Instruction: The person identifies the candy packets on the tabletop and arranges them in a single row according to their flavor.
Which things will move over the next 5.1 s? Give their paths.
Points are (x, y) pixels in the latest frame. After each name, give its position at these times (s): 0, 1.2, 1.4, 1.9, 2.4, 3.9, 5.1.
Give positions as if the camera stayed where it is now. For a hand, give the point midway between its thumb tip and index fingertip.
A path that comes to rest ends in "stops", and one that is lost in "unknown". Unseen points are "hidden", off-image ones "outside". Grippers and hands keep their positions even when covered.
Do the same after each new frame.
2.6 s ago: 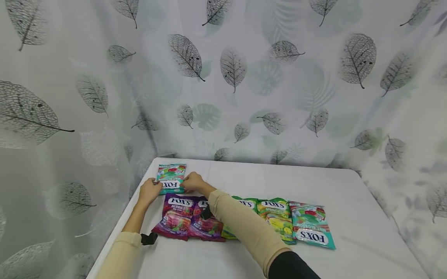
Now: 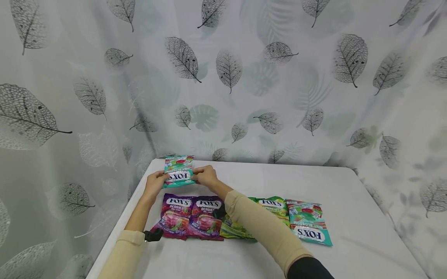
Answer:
teal Fox's candy packet: (179, 171) (193, 169) (196, 170) (204, 169) (212, 170) (239, 174) (262, 179)
left hand: (169, 173) (182, 171) (186, 171) (194, 170) (202, 171) (229, 175) (252, 180)
right hand: (193, 174) (207, 174) (210, 174) (219, 174) (226, 175) (254, 180) (278, 185)

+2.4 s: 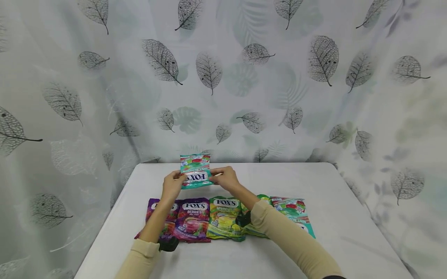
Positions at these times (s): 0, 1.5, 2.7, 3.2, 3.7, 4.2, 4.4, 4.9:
teal Fox's candy packet: (196, 171) (223, 174) (246, 178) (252, 180) (260, 182) (269, 186) (272, 187) (281, 192)
left hand: (186, 173) (214, 176) (236, 179) (242, 182) (250, 186) (259, 189) (262, 190) (270, 195)
right hand: (211, 176) (238, 179) (262, 183) (269, 185) (277, 188) (286, 192) (289, 194) (299, 199)

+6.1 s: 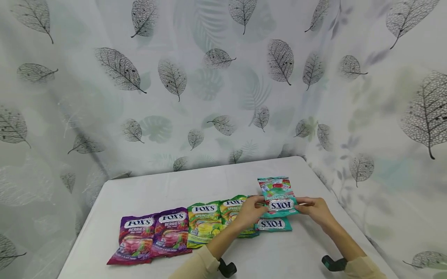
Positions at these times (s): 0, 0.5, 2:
teal Fox's candy packet: (278, 197) (289, 202) (301, 211)
left hand: (269, 203) (280, 209) (286, 213)
right hand: (297, 204) (308, 210) (318, 208)

